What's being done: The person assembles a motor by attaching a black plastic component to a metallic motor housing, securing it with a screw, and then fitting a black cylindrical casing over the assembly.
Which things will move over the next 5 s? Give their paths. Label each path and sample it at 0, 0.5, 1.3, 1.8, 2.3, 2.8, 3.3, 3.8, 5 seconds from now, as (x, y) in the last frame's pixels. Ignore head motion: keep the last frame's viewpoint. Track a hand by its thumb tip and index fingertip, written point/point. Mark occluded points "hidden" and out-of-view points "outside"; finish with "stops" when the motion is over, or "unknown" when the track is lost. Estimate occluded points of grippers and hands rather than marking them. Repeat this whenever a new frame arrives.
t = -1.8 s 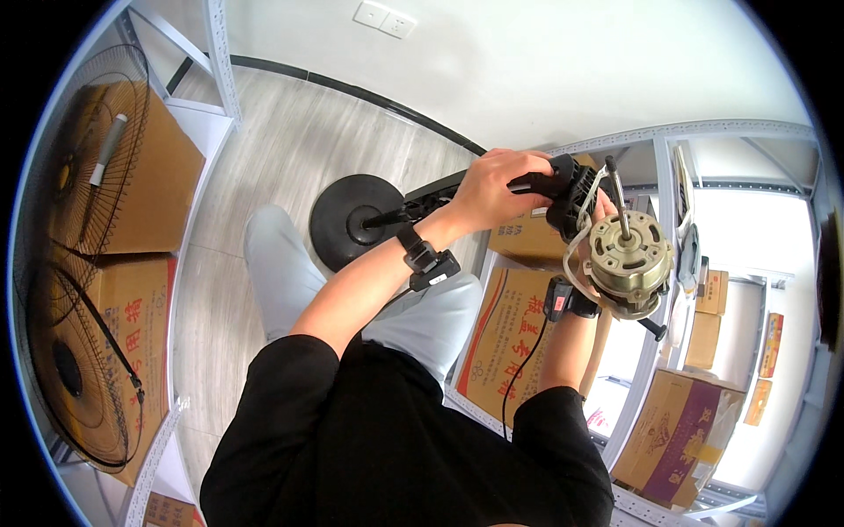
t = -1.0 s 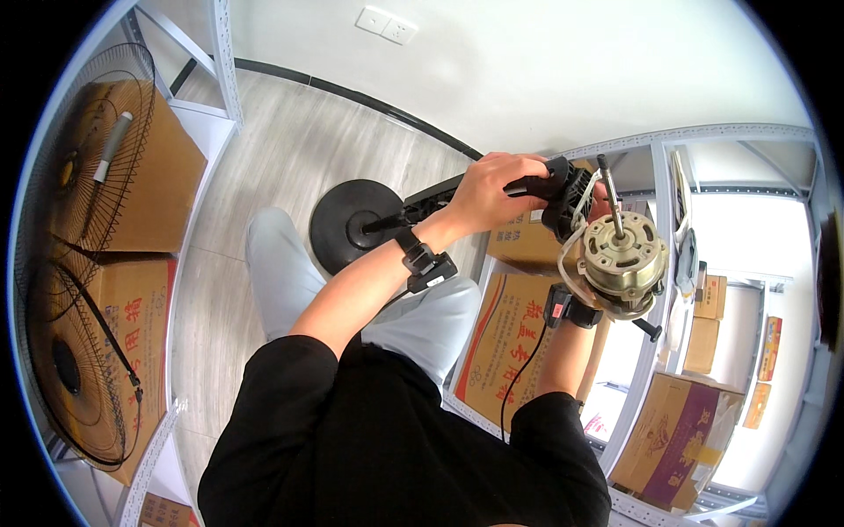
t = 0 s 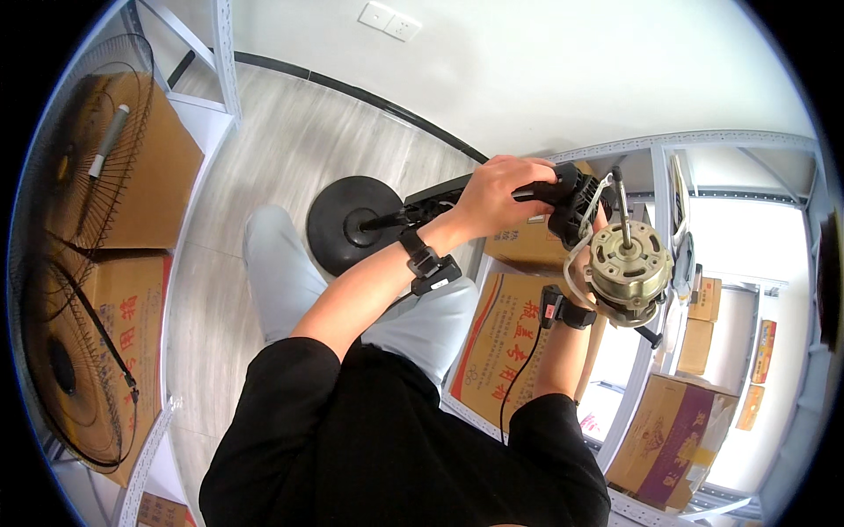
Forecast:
metal fan motor: (628, 267) (637, 280) (637, 280) (631, 276) (614, 265) (594, 247) (587, 238) (616, 217) (632, 185)
black fan stand with round base: (430, 207) (433, 194) (432, 191) (436, 196) (440, 205) (468, 237) (484, 243) (474, 242) (452, 211)
left hand: (547, 208)/(551, 179) (550, 212)/(553, 182) (549, 211)/(553, 182) (549, 209)/(550, 180) (540, 206)/(542, 174) (536, 199)/(537, 163) (541, 228)/(573, 154) (559, 228)/(571, 156) (574, 231)/(568, 149)
right hand: (589, 219)/(589, 194) (577, 230)/(581, 208) (596, 237)/(587, 215) (585, 224)/(583, 198) (607, 229)/(599, 215) unknown

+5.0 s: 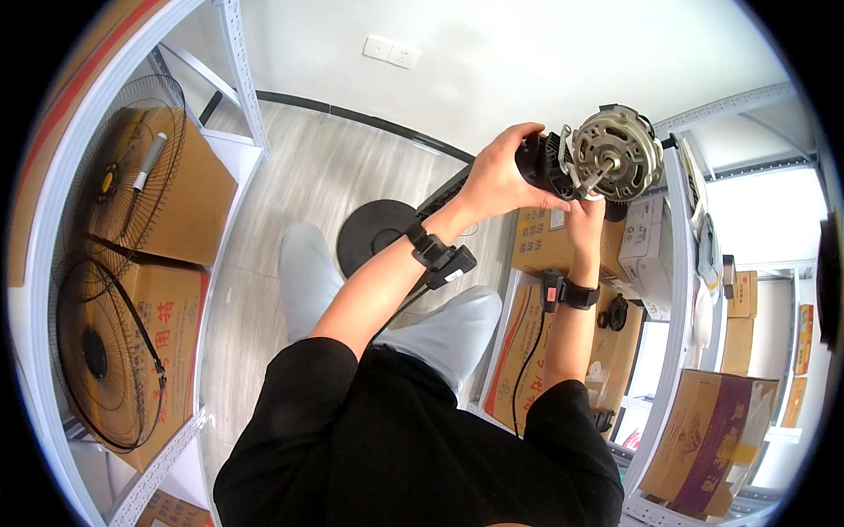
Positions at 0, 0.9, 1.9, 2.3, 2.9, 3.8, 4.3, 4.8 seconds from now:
right hand: (567, 184)/(565, 168) (567, 178)/(564, 165) (568, 190)/(567, 172) (566, 181)/(561, 170) (556, 189)/(562, 167) (571, 176)/(560, 167) (581, 176)/(580, 156) (560, 191)/(565, 172)

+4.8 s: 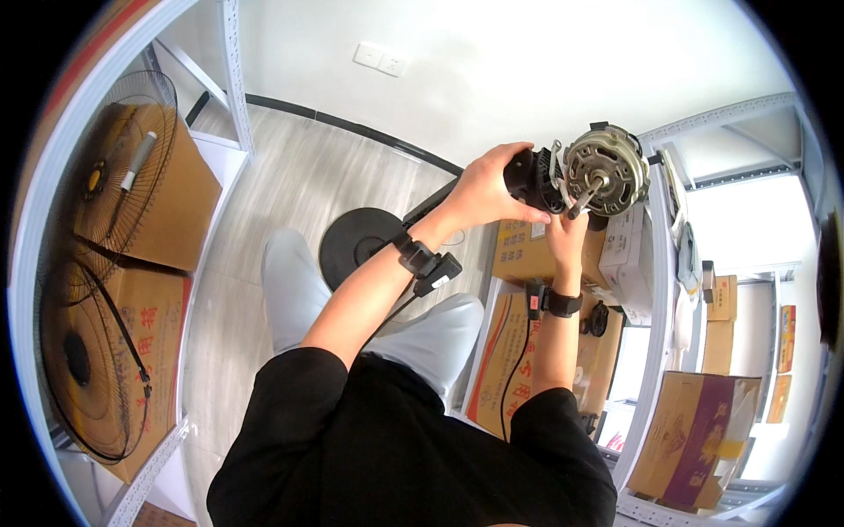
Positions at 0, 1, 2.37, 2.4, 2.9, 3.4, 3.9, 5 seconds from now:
metal fan motor: (604, 170) (595, 172) (581, 150) (579, 151) (579, 148) (584, 166) (589, 175) (597, 177)
black fan stand with round base: (427, 209) (464, 237) (507, 237) (507, 237) (507, 237) (512, 243) (511, 238) (506, 233)
left hand: (544, 220)/(530, 147) (542, 239)/(541, 121) (559, 186)/(558, 91) (559, 186)/(557, 92) (551, 158)/(547, 96) (541, 199)/(546, 147) (540, 202)/(545, 148) (552, 187)/(558, 155)
right hand: (548, 203)/(553, 185) (577, 211)/(596, 185) (594, 189)/(606, 158) (593, 190)/(604, 160) (595, 198)/(594, 169) (585, 216)/(591, 201) (576, 230)/(584, 228) (568, 217)/(574, 215)

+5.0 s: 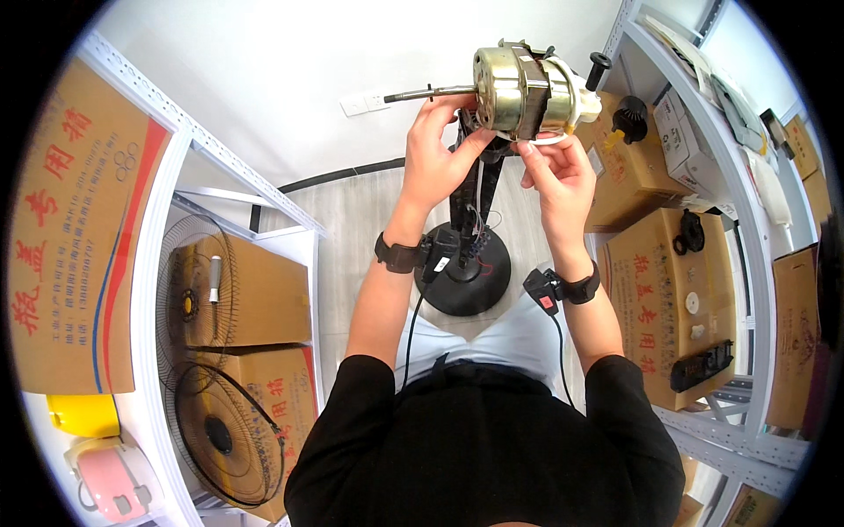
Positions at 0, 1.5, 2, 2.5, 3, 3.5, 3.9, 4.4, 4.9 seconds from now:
metal fan motor: (525, 92) (520, 119) (509, 123) (513, 121) (517, 121) (474, 124) (452, 93) (447, 83) (442, 80)
black fan stand with round base: (472, 200) (473, 213) (471, 211) (467, 210) (461, 211) (459, 218) (475, 196) stops
left hand: (491, 132)/(476, 101) (491, 162)/(474, 114) (468, 151)/(469, 113) (473, 149)/(471, 110) (466, 141)/(465, 121) (434, 154)/(421, 123) (436, 110)/(431, 86) (439, 80)/(445, 64) (433, 80)/(441, 68)
right hand: (524, 148)/(532, 143) (503, 184)/(508, 175) (515, 197)/(522, 187) (516, 198)/(575, 89) (536, 204)/(564, 89) (471, 198)/(533, 118) (531, 184)/(546, 169) (502, 131)/(504, 104) (494, 119)/(494, 92)

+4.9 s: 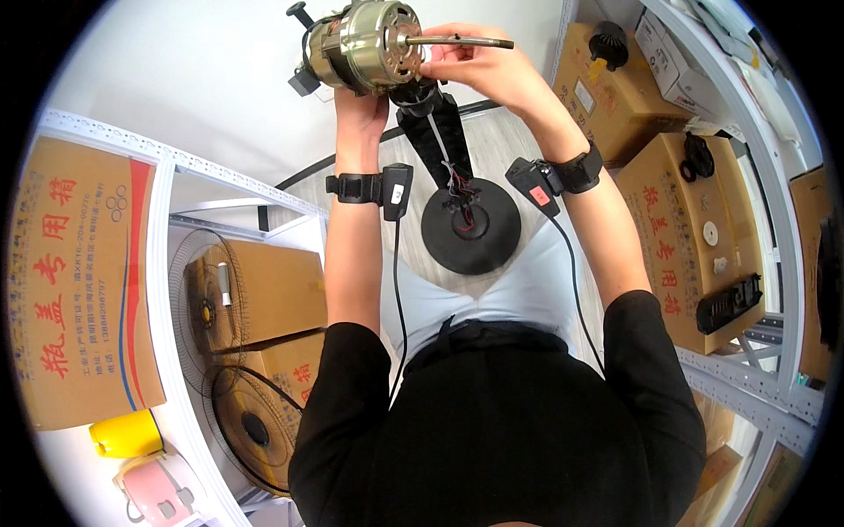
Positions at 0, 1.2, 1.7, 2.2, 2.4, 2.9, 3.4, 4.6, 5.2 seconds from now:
metal fan motor: (364, 47) (361, 56) (358, 52) (349, 58) (349, 58) (356, 60) (359, 54) (386, 44) (385, 42)
left hand: (357, 50)/(368, 36) (364, 47)/(391, 33) (356, 53)/(373, 37) (348, 56)/(370, 41) (347, 55)/(374, 38) (371, 45)/(393, 33) (364, 42)/(395, 27) (376, 48)/(392, 34) (376, 48)/(389, 36)
right hand: (423, 68)/(417, 42) (432, 81)/(432, 60) (438, 71)/(434, 66) (428, 123)/(441, 127) (428, 127)/(439, 133) (429, 138)/(440, 144) (433, 148)/(444, 152) (434, 126)/(441, 128) (436, 129)/(444, 130)

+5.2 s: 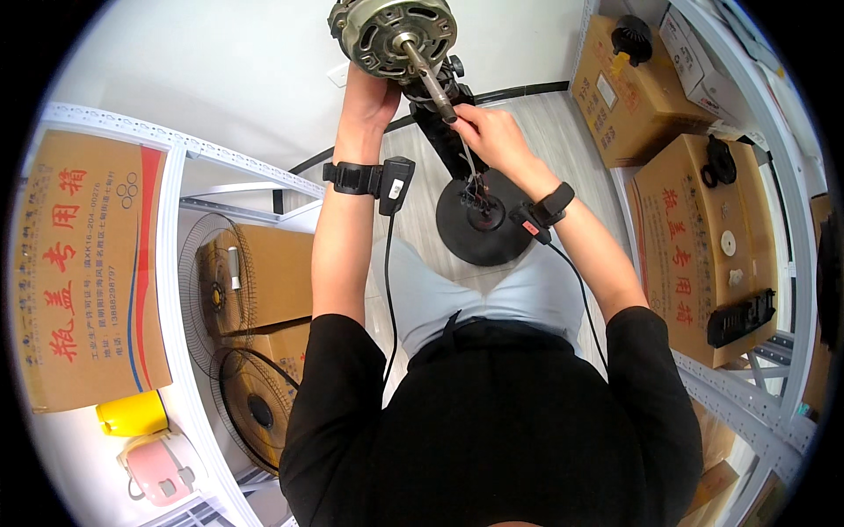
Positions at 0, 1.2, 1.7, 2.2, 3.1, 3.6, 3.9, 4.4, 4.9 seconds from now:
metal fan motor: (394, 29) (395, 37) (393, 34) (392, 31) (391, 8) (365, 27) (370, 31) (361, 53) (364, 57)
black fan stand with round base: (456, 149) (466, 152) (468, 151) (471, 148) (465, 134) (453, 133) (460, 127) (457, 119) (451, 125)
left hand: (384, 35)/(399, 22) (454, 109)/(417, 72) (460, 86)/(345, 61) (463, 79)/(374, 49) (453, 57)/(427, 50) (431, 71)/(410, 61) (435, 76)/(412, 63) (431, 89)/(411, 78) (434, 88)/(415, 75)
right hand: (449, 120)/(457, 120) (462, 108)/(462, 97) (462, 109)/(461, 97) (460, 109)/(462, 98) (461, 91)/(461, 85) (450, 109)/(453, 78) (580, 71)/(585, 59) (644, 59)/(663, 64) (647, 52)/(651, 58)

